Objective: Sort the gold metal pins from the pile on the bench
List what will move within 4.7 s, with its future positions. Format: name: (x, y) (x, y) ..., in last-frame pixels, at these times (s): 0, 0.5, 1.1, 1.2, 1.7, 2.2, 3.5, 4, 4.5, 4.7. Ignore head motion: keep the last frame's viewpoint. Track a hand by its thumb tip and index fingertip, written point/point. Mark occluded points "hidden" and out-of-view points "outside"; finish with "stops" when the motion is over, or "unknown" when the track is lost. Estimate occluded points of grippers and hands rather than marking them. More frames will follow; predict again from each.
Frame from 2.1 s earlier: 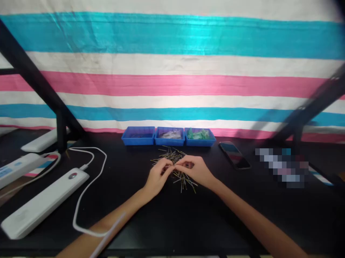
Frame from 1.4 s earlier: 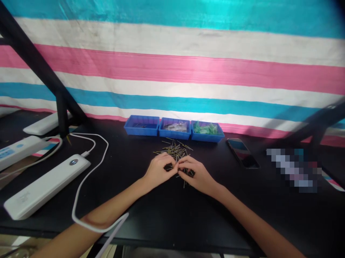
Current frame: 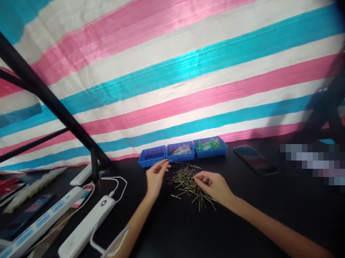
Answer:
pile of gold and silver pins: (186, 181) (195, 185) (188, 175) (188, 174) (188, 175) (184, 175) stops
thin metal pin: hidden hidden hidden hidden hidden (193, 181) (192, 183) (157, 155) hidden hidden
left hand: (167, 163)/(167, 159) (202, 204)/(200, 179) (190, 186)/(192, 179) (189, 184)/(190, 176) (192, 184)/(193, 177) (193, 185)/(195, 185) (192, 185)/(192, 187) (164, 153)/(158, 147) (203, 203)/(205, 188) (201, 194)/(207, 186)
right hand: (197, 180)/(194, 181) (212, 211)/(199, 174) (199, 182)/(198, 177) (199, 181)/(199, 177) (199, 176)/(195, 174) (195, 182)/(193, 179) (195, 187)/(195, 190) (198, 188)/(197, 187) (226, 199)/(223, 188) (234, 203)/(229, 191)

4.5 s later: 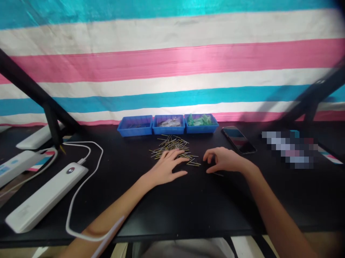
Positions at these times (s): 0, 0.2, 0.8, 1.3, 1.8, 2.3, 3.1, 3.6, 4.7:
pile of gold and silver pins: (172, 148) (172, 149) (173, 148) (176, 148) (176, 148) (176, 148) (176, 148) (174, 152) (180, 148)
thin metal pin: hidden hidden hidden (184, 154) (184, 158) (161, 137) hidden hidden hidden
left hand: (187, 175)/(190, 162) (186, 167)/(192, 160) (185, 162)/(186, 161) (184, 159)/(185, 158) (183, 156)/(183, 156) (162, 140)/(160, 137) (146, 131)/(146, 125) (182, 169)/(182, 150) (182, 160)/(182, 154)
right hand: (208, 171)/(206, 162) (214, 175)/(211, 165) (197, 158)/(192, 156) (188, 156)/(183, 155) (184, 162)/(182, 163) (195, 151)/(192, 148) (190, 161)/(192, 149) (189, 160)/(190, 152) (192, 151)/(189, 144)

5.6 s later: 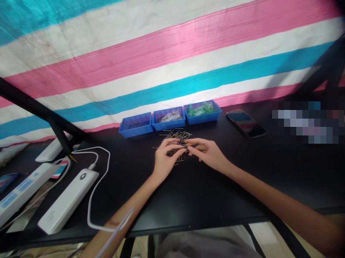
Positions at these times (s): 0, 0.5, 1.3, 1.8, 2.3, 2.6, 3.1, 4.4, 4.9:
thin metal pin: (186, 146) (186, 149) (173, 139) (138, 129) hidden hidden hidden hidden hidden
left hand: (185, 150)/(185, 148) (185, 151)/(185, 149) (173, 141)/(172, 138) (140, 130)/(137, 127) (144, 130)/(148, 129) (176, 164)/(171, 162) (178, 158)/(178, 157) (188, 152)/(187, 153) (186, 152)/(185, 152)
right hand: (189, 150)/(185, 143) (188, 152)/(186, 151) (191, 149)/(188, 150) (190, 154)/(186, 154) (188, 158)/(186, 155) (189, 158)/(188, 151) (202, 153)/(201, 140) (190, 152)/(186, 143) (188, 155)/(183, 154)

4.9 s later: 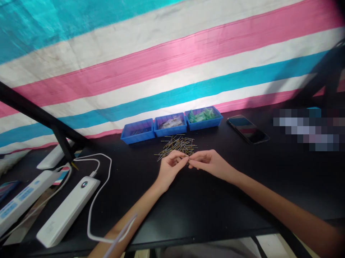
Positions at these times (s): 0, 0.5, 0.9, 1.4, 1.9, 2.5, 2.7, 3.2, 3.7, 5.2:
thin metal pin: (189, 158) (189, 163) (166, 143) (135, 134) hidden hidden hidden hidden hidden hidden
thin metal pin: hidden hidden hidden hidden hidden hidden hidden (190, 155) (189, 155) (139, 134)
left hand: (188, 159)/(187, 159) (196, 172)/(194, 169) (166, 144)/(165, 144) (135, 135)/(133, 133) (161, 145)/(162, 142) (184, 162)/(188, 158) (183, 160)/(186, 154) (190, 162)/(191, 157) (187, 158)/(188, 158) (140, 136)/(139, 133)
right hand: (191, 163)/(186, 161) (192, 164)/(192, 164) (195, 158)/(194, 156) (195, 161)/(192, 157) (193, 170)/(191, 149) (194, 158)/(192, 154) (195, 160)/(191, 157) (195, 156)/(189, 153) (196, 156)/(193, 156) (193, 161)/(192, 164)

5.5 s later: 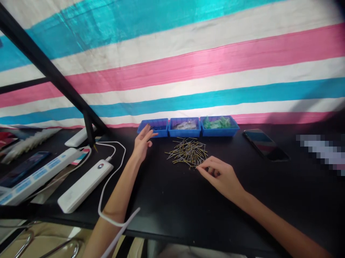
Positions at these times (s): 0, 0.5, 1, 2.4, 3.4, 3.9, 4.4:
thin metal pin: hidden hidden hidden (198, 163) (191, 154) (149, 131) hidden
left hand: (155, 131)/(151, 123) (189, 165)/(186, 162) (191, 163)/(191, 161) (200, 166)/(200, 165) (190, 156)/(190, 154) (149, 133)/(148, 131) (154, 133)/(155, 130)
right hand: (201, 169)/(199, 170) (202, 171)/(203, 158) (205, 167)/(202, 156) (203, 165)/(199, 164) (200, 165)/(200, 167) unknown

